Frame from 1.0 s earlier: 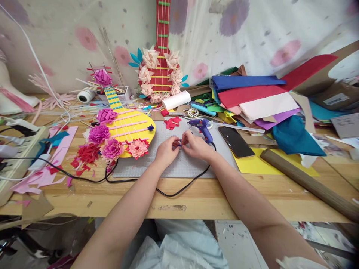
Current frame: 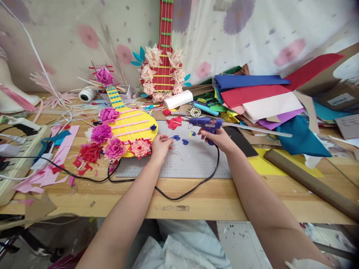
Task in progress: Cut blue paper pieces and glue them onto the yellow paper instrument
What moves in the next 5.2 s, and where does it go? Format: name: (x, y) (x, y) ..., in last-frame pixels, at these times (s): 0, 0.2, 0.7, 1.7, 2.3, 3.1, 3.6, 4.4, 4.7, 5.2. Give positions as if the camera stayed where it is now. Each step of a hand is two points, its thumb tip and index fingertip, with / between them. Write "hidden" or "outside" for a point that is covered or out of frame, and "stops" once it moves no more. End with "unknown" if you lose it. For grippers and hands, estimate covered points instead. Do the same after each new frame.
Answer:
blue hot glue gun: (208, 125) (202, 132) (197, 135) (195, 135) (207, 124) stops
small blue paper piece: (172, 138) (172, 138) (172, 139) (173, 138) (163, 135) (147, 130) (158, 122) (158, 121) hidden hidden
left hand: (173, 139)/(168, 137) (174, 138)/(168, 137) (172, 138)/(167, 137) (173, 140)/(168, 137) (179, 141)/(172, 139) (149, 132)/(146, 125) (158, 123)/(154, 119) (158, 123)/(151, 118) (134, 119)/(129, 107) (147, 129)/(144, 113)
right hand: (200, 132)/(200, 132) (195, 138)/(199, 143) (192, 141)/(195, 144) (191, 141)/(194, 143) (200, 126)/(202, 131) (201, 128)/(210, 128) (178, 130)/(181, 133) (159, 120)/(162, 123) (155, 135)/(164, 130) (153, 135)/(157, 132)

